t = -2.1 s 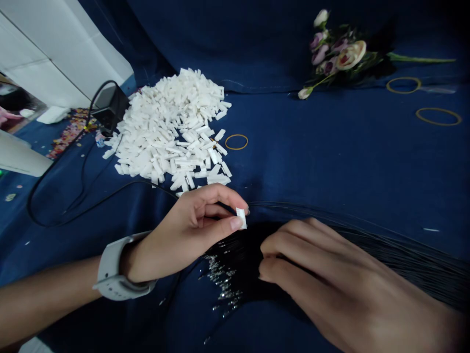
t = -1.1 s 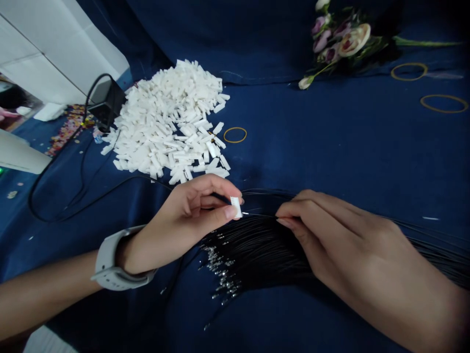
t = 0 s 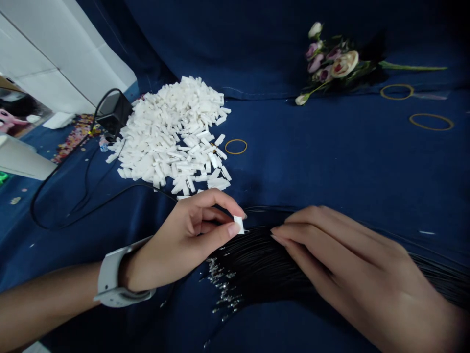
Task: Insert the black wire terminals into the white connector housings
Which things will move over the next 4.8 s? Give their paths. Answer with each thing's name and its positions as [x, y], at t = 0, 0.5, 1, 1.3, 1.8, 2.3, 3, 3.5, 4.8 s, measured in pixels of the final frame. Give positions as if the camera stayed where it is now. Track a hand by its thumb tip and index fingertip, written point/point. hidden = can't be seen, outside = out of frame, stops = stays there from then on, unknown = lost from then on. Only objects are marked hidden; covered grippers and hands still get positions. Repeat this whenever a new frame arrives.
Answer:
white connector housing: [239, 225] [239, 226] [245, 235] [244, 229] [245, 227] [239, 219] [236, 219] [242, 228] [239, 212]
black wire with metal terminal: [264, 232] [263, 234] [260, 243] hidden hidden hidden hidden hidden hidden
left hand: [243, 224]/[243, 220] [245, 224]/[245, 221] [252, 235]/[250, 230] [252, 230]/[248, 223] [252, 235]/[250, 220] [247, 230]/[243, 215] [243, 223]/[242, 214] [249, 234]/[247, 222] [248, 229]/[247, 223]
right hand: [288, 243]/[272, 239] [285, 246]/[272, 245] [281, 248]/[261, 251] [281, 258]/[262, 249] [280, 270]/[265, 287] [297, 241]/[279, 252] [298, 240]/[279, 247] [280, 244]/[264, 242] [287, 237]/[271, 236]

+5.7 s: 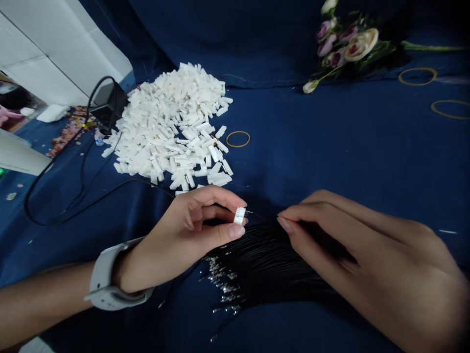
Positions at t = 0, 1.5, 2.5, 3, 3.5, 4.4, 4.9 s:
white connector housing: [239, 216] [242, 222] [243, 224] [243, 224] [245, 230] [245, 225] [245, 225]
left hand: [251, 227]/[246, 210] [251, 218]/[249, 212] [251, 222]/[251, 215] [254, 221]/[250, 216] [253, 226]/[252, 222] [254, 221]/[254, 214] [257, 223]/[255, 215]
right hand: [292, 218]/[287, 227] [283, 258]/[266, 272] [290, 229]/[276, 232] [297, 232]/[277, 236] [289, 236]/[270, 238] [285, 257]/[265, 278] [299, 234]/[278, 242]

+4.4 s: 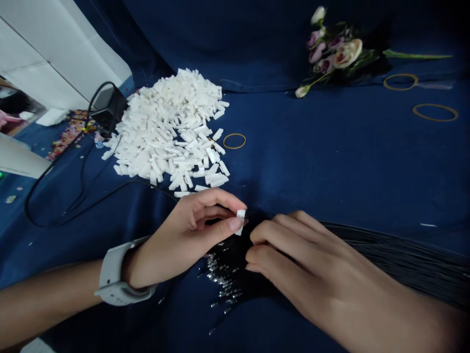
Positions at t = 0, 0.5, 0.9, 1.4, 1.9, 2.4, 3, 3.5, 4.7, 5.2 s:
white connector housing: [240, 222] [240, 221] [242, 223] [244, 229] [235, 215] [236, 216] [233, 213] stops
black wire with metal terminal: hidden hidden hidden hidden hidden [250, 258] [257, 225] stops
left hand: [249, 218]/[248, 211] [251, 219]/[249, 212] [251, 221]/[249, 214] [252, 226]/[252, 220] [241, 212]/[241, 206] [243, 213]/[245, 206] [240, 210]/[240, 202] stops
right hand: [277, 250]/[260, 271] [290, 228]/[271, 237] [282, 224]/[264, 230] [275, 227]/[260, 234] [277, 256]/[275, 283] [273, 271]/[272, 265] [289, 233]/[275, 246] [293, 230]/[274, 242] [274, 245]/[265, 242] unknown

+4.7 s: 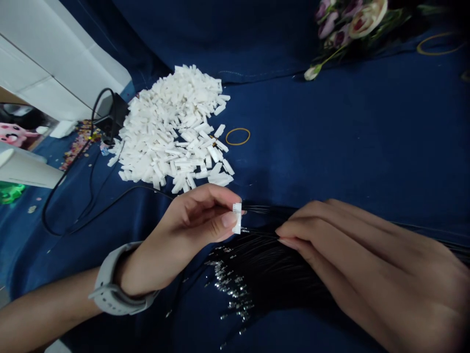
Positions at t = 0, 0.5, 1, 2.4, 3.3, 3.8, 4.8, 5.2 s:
white connector housing: [236, 218] [236, 217] [239, 222] [239, 219] [238, 219] [240, 221] [247, 229] [238, 218]
black wire with metal terminal: hidden hidden hidden hidden [255, 265] [261, 237] [257, 239] hidden
left hand: [248, 212]/[247, 204] [244, 211]/[244, 205] [247, 218]/[246, 211] [249, 216]/[246, 206] [248, 215]/[245, 206] [252, 217]/[246, 207] [255, 225]/[252, 219] [246, 214]/[245, 204]

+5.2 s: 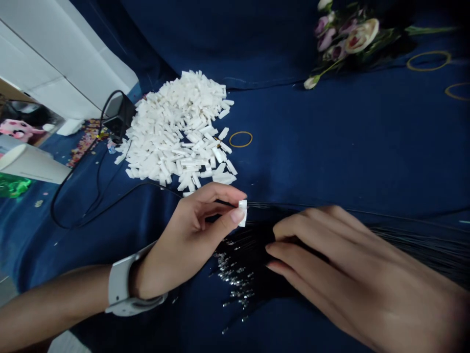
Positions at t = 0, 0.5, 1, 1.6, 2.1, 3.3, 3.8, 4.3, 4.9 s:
white connector housing: [242, 213] [243, 217] [244, 219] [244, 219] [247, 225] hidden hidden hidden hidden
black wire with metal terminal: hidden hidden hidden hidden hidden hidden hidden [263, 248] [263, 238]
left hand: [249, 210]/[248, 200] [253, 221]/[254, 206] [256, 221]/[255, 207] [255, 220]/[254, 206] [260, 223]/[259, 212] [301, 341]/[346, 287] [214, 173]/[248, 174] [229, 187]/[239, 173] [224, 159]/[234, 174]
right hand: [291, 252]/[276, 264] [293, 232]/[282, 243] [293, 232]/[278, 240] [297, 233]/[278, 245] [302, 241]/[270, 243] unknown

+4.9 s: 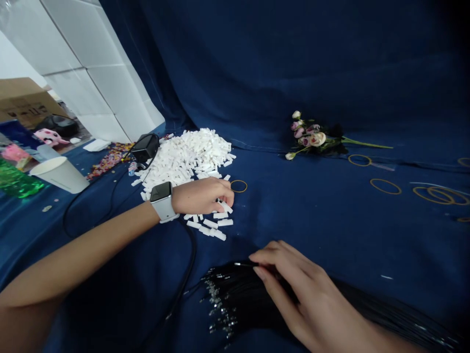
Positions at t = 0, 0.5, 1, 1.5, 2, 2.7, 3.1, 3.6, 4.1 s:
white connector housing: [226, 207] [223, 182] [214, 169] [236, 255] [238, 259] [234, 247] [232, 248] [231, 248] [233, 253]
black wire with metal terminal: [248, 263] [249, 259] [252, 255] [254, 254] [248, 259] [247, 248] hidden hidden hidden
black wire with metal terminal: hidden hidden hidden hidden hidden hidden hidden [242, 271] [249, 250]
left hand: [226, 201]/[232, 213] [221, 189]/[227, 180] [220, 182]/[216, 172] [242, 260]/[244, 254] [242, 268]/[241, 264] [241, 255]/[241, 250] [235, 251]/[238, 244] [237, 248]/[238, 244] [239, 253]/[239, 246]
right hand: [273, 261]/[249, 269] [267, 261]/[250, 266] [268, 259]/[253, 264] [265, 257]/[257, 261] [259, 261]/[254, 267] [262, 275]/[244, 268] [262, 278]/[250, 290] [259, 275]/[254, 285] [265, 263]/[254, 267]

